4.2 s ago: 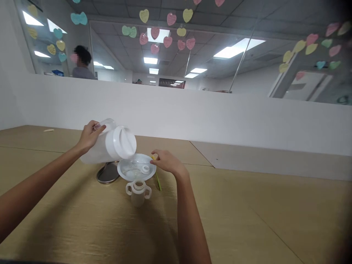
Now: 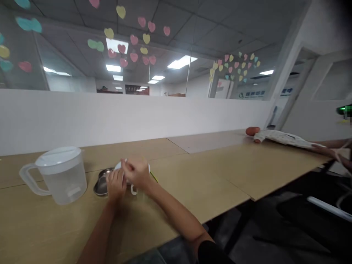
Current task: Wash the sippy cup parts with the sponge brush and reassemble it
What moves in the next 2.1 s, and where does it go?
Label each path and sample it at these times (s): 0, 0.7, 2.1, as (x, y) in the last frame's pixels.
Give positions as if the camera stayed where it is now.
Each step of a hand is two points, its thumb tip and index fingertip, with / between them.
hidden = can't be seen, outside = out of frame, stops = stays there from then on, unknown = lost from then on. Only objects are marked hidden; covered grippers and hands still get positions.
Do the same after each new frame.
right hand: (124, 161)/(130, 173) (150, 164)/(148, 163) (158, 160)/(156, 162)

